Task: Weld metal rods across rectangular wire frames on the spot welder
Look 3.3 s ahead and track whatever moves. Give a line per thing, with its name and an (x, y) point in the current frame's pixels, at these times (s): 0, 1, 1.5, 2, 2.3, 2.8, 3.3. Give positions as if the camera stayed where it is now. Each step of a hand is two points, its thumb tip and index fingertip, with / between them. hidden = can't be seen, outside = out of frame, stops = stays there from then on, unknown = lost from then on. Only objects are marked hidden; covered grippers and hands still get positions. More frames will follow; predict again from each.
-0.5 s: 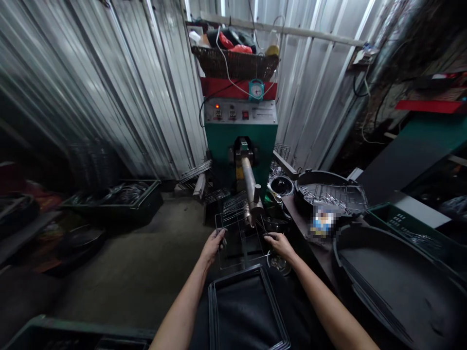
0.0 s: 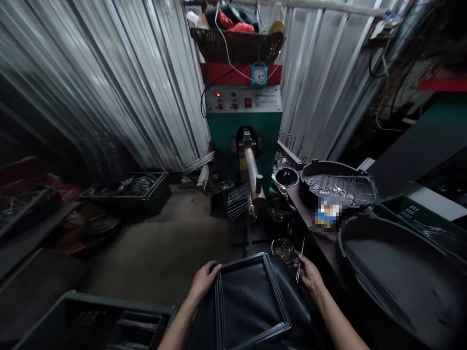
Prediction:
rectangular wire frame: hidden (251, 302) (269, 258) (275, 261) (282, 259) (287, 249) (286, 250)
bunch of thin metal rods: (300, 261) (267, 295) (241, 322) (245, 326) (247, 316) (249, 291) (249, 289)
left hand: (220, 266)/(220, 263) (222, 260)/(224, 265) (240, 228)/(239, 234) (254, 248)/(246, 238) (257, 243)/(250, 233) (261, 230)/(255, 223) (261, 230)/(256, 224)
right hand: (296, 254)/(295, 254) (288, 275)/(282, 268) (258, 312)/(247, 287) (263, 313)/(250, 290) (264, 309)/(253, 285) (265, 291)/(256, 272) (265, 291)/(256, 272)

